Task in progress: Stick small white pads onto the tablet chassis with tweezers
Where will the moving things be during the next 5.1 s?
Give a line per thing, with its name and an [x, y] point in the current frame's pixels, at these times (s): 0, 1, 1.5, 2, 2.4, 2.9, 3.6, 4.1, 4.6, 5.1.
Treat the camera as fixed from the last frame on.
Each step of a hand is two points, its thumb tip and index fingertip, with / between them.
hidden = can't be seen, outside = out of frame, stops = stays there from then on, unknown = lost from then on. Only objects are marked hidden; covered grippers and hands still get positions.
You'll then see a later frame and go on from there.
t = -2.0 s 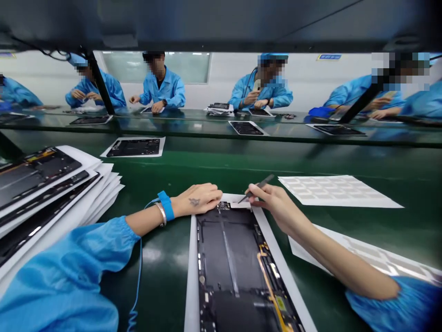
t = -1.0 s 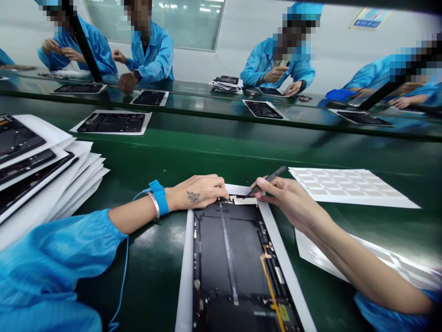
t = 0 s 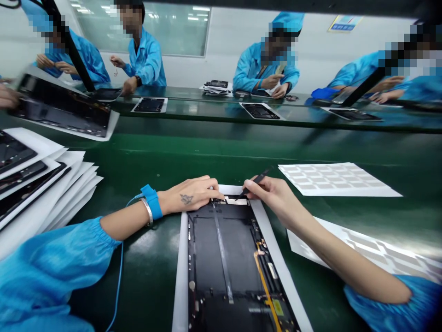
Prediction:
black tweezers: [255, 183] [250, 196] [278, 190] [266, 223] [266, 229] [268, 222] [277, 191] [276, 191] [285, 185] [231, 198]
left hand: [211, 196]/[223, 201] [211, 196]/[222, 201] [215, 197]/[227, 200] [215, 198]/[228, 202] [215, 199]/[227, 202] [214, 199]/[229, 203] [221, 202]/[231, 202] [220, 202]/[232, 203] [227, 203]/[245, 201] [212, 198]/[214, 202]
right hand: [244, 180]/[246, 190] [236, 197]/[231, 199] [265, 188]/[262, 195] [252, 219]/[242, 215] [252, 219]/[242, 216] [254, 215]/[245, 212] [264, 188]/[260, 195] [262, 188]/[260, 200] [271, 183]/[263, 186] [232, 199]/[230, 206]

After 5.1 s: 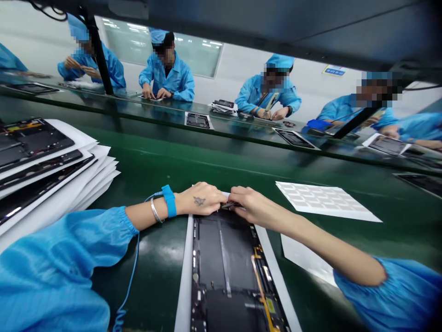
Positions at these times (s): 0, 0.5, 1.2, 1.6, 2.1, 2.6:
black tweezers: [233, 204] [245, 207] [250, 214] [246, 217] [253, 212] hidden
left hand: [216, 202]/[217, 206] [217, 205]/[219, 207] [218, 206]/[219, 208] [217, 204]/[218, 207] [215, 199]/[222, 205] [218, 197]/[225, 195]
right hand: [234, 204]/[232, 210] [247, 207]/[245, 212] [244, 213]/[235, 210] [239, 214]/[226, 208] [245, 208]/[239, 212] [246, 196]/[236, 195]

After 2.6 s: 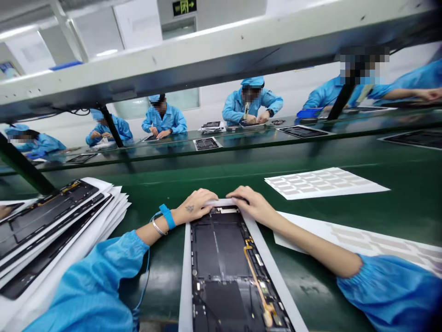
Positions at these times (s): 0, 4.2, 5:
black tablet chassis on white foam sheet: [228, 263] [152, 168] [152, 168]
left hand: [211, 206]/[218, 203] [221, 201]/[225, 192] [221, 200]/[224, 192]

